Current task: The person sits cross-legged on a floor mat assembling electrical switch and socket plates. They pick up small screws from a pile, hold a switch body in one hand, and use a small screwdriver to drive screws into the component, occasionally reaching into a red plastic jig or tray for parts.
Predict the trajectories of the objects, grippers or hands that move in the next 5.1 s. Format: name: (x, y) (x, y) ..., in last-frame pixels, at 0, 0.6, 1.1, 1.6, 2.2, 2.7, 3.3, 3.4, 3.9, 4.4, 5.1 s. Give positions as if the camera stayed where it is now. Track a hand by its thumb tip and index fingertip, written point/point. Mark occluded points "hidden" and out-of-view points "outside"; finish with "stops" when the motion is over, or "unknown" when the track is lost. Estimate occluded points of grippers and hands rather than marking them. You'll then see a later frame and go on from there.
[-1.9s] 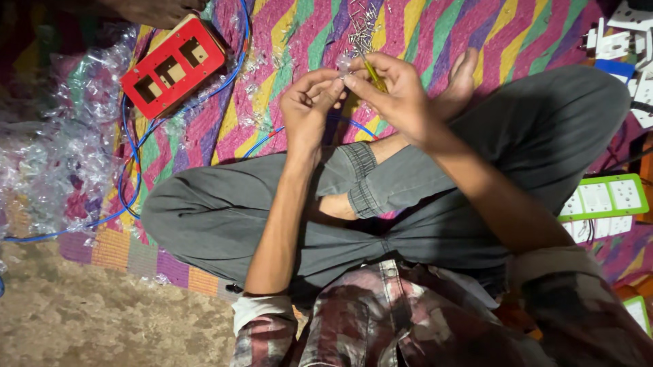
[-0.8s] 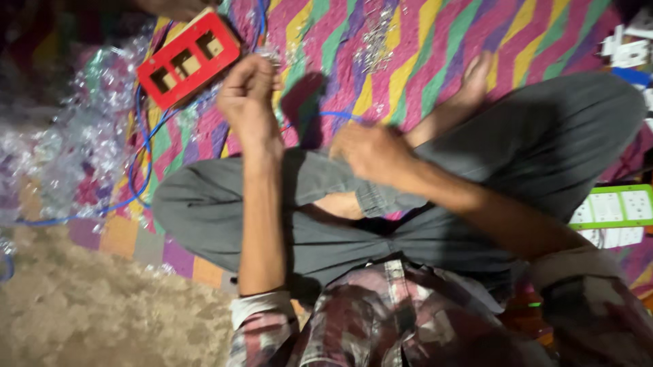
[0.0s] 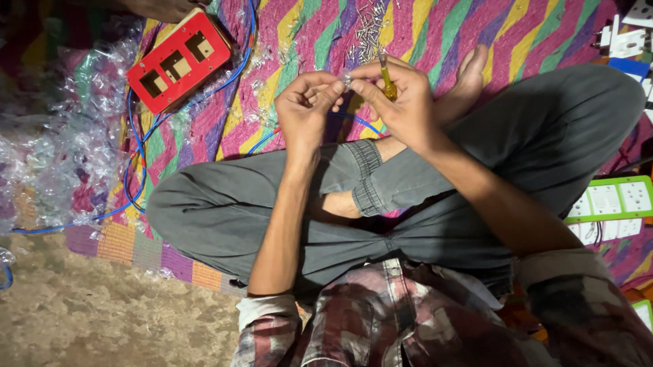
yellow screwdriver: (387, 79) (389, 75) (419, 46) (432, 47) (422, 71) (394, 86) (410, 69) (409, 70) (393, 86) (390, 91) (370, 84)
small clear screw packet: (346, 82) (356, 91) hidden hidden hidden hidden hidden hidden hidden hidden hidden
small clear screw packet: hidden hidden hidden hidden (293, 65) (359, 98) (377, 79) (374, 81) (363, 87) (359, 95) (342, 77)
left hand: (341, 85)/(336, 80) (352, 92)/(350, 91) (253, 86)/(243, 89) (253, 77)/(237, 72) (289, 58)/(287, 55) (355, 91)/(355, 88) (150, 87)/(113, 76) (218, 59)/(199, 43) (355, 85)/(356, 81) (353, 87)/(351, 89) (332, 75)/(332, 71)
right hand: (355, 85)/(354, 77) (365, 85)/(361, 84) (399, 44)/(396, 38) (407, 46)/(399, 40) (401, 76)/(392, 71) (367, 93)/(363, 84) (385, 76)/(380, 72) (383, 76)/(378, 71) (369, 92)/(366, 90) (363, 96)/(363, 85) (375, 85)/(362, 77)

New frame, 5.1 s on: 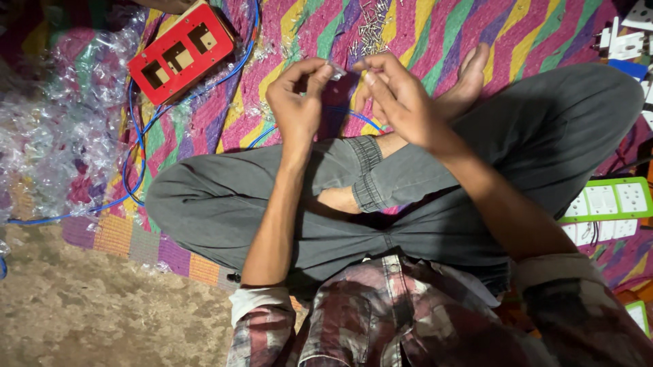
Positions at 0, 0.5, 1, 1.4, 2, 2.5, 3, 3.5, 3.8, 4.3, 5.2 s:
yellow screwdriver: (365, 77) hidden hidden hidden (384, 80) (373, 90) (386, 73) (377, 86) (373, 91) (378, 85) (343, 94)
small clear screw packet: (337, 71) (347, 77) (356, 78) (350, 83) (355, 78) (359, 83) (340, 91) (345, 96) (346, 97) (348, 90) hidden
left hand: (326, 69)/(326, 65) (336, 74)/(335, 70) (345, 85)/(349, 73) (344, 81)/(342, 74) (355, 85)/(352, 76) (347, 92)/(351, 83) (335, 90)/(341, 81) (340, 93)/(340, 90) (341, 101)/(343, 91) (338, 90)/(338, 84) (140, 114)/(98, 106)
right hand: (370, 78)/(357, 70) (360, 91)/(349, 76) (364, 81)/(364, 83) (379, 63)/(367, 46) (362, 81)/(364, 77) (369, 82)/(376, 70) (363, 74)/(354, 59) (349, 92)/(339, 84) (350, 94)/(345, 98) (358, 83)/(349, 84) (345, 99)/(348, 94)

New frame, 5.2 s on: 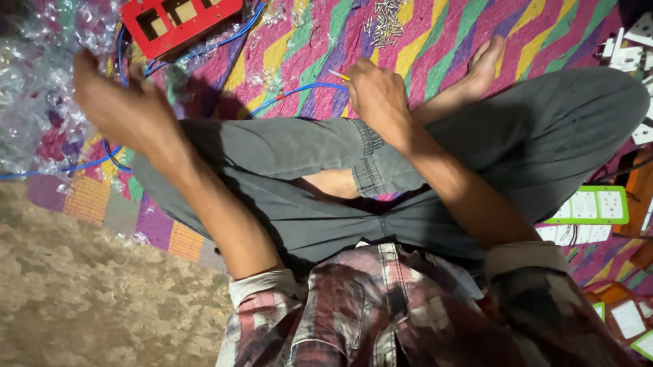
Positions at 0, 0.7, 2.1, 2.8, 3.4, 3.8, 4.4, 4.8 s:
yellow screwdriver: (345, 77) (438, 14) (366, 60) (364, 56) (361, 61) hidden hidden hidden
small clear screw packet: hidden hidden (338, 65) (346, 48) (339, 60) stops
left hand: (128, 71)/(81, 55) (253, 46)/(254, 42) (333, 67)/(331, 63) (344, 56)/(339, 47) (329, 56)/(332, 54) (320, 47)/(321, 48) (325, 49)/(323, 50) (330, 54)/(329, 49)
right hand: (347, 84)/(350, 79) (415, 22)/(420, 17) (348, 75)/(347, 62) (353, 61)/(359, 57) (348, 60)/(355, 53) (350, 65)/(343, 45) (347, 65)/(337, 50) (343, 71)/(336, 59)

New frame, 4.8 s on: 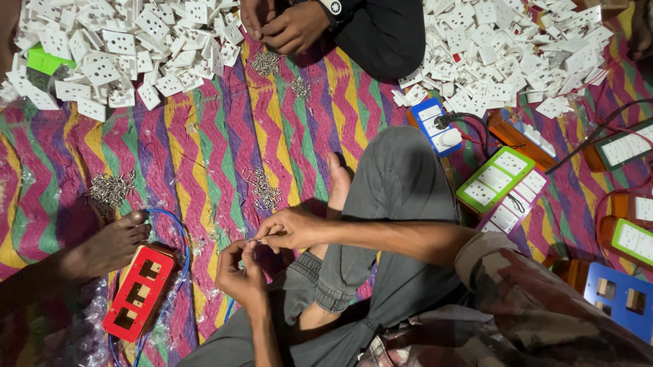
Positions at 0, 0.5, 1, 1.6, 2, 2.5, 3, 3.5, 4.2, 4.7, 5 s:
yellow screwdriver: hidden hidden (278, 202) (285, 221) (283, 223) (281, 229) (276, 239) (284, 233) (286, 207) (288, 200) (285, 217)
small clear screw packet: (255, 242) (267, 247) (271, 241) (269, 238) (270, 237) (264, 242) (260, 245) (259, 241) (263, 247) hidden hidden
left hand: (248, 244)/(245, 242) (260, 246)/(259, 243) (264, 244)/(265, 237) (270, 240)/(266, 235) (272, 239)/(272, 238) (261, 242)/(261, 239) (260, 243)/(259, 238) (257, 241)/(255, 235) (252, 246)/(255, 246) (161, 332)/(123, 334) (224, 259)/(202, 251)
right hand: (266, 244)/(257, 240) (264, 204)/(255, 197) (275, 209)/(267, 208) (273, 238)/(270, 232) (274, 236)/(271, 230) (266, 244)/(265, 236) (266, 246)/(267, 239) (265, 248)/(269, 243) (271, 222)/(272, 219) (273, 205)/(269, 203) (274, 228)/(266, 227)

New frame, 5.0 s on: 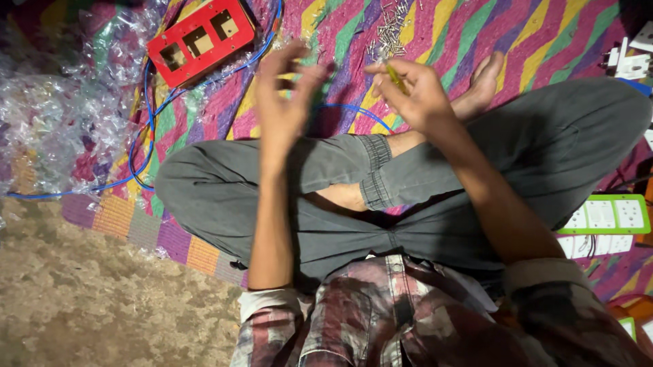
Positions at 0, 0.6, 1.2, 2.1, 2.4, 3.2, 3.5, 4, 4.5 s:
yellow screwdriver: (396, 79) (401, 78) (396, 78) (385, 95) (385, 93) hidden hidden hidden hidden
small clear screw packet: hidden hidden hidden (355, 107) (357, 107) (350, 72) (356, 79) stops
left hand: (314, 72)/(299, 44) (158, 74)/(168, 53) (256, 90)/(249, 85) (354, 96)/(340, 89) (360, 94)/(340, 88) (340, 75)/(339, 70) (340, 78)/(339, 72) (349, 82)/(347, 75) (347, 83)/(345, 76)
right hand: (377, 82)/(367, 74) (380, 81)/(370, 83) (377, 81)/(368, 82) (360, 104)/(352, 93) (362, 107)/(366, 99) (377, 78)/(363, 66) (367, 94)/(359, 72) (364, 95)/(362, 90) (365, 94)/(365, 91)

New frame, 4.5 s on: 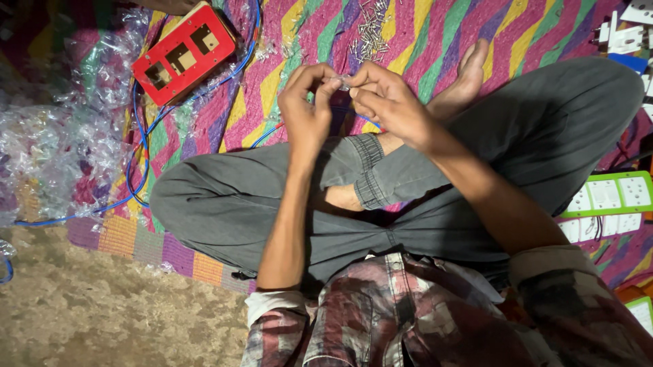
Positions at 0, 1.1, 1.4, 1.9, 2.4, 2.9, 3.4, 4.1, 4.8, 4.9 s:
yellow screwdriver: hidden (373, 82) (375, 82) (459, 28) (376, 87) (369, 93) (371, 89) (418, 47) (429, 45) (428, 46)
small clear screw packet: (342, 83) (342, 90) (344, 88) (339, 116) (345, 98) (339, 102) (345, 101) hidden hidden hidden
left hand: (333, 83)/(330, 76) (337, 90)/(335, 85) (339, 87)/(337, 81) (340, 110)/(344, 107) (333, 97)/(337, 92) (330, 100)/(328, 98) (339, 102)/(340, 101) (236, 101)/(227, 104) (287, 57)/(291, 37) (287, 54)/(292, 41)
right hand: (351, 93)/(350, 90) (349, 87)/(345, 80) (347, 85)/(350, 81) (428, 13)/(429, 11) (349, 93)/(343, 84) (344, 103)/(341, 93) (351, 95)/(346, 95) (396, 41)/(394, 35) (402, 41)/(390, 41) (399, 45)/(389, 45)

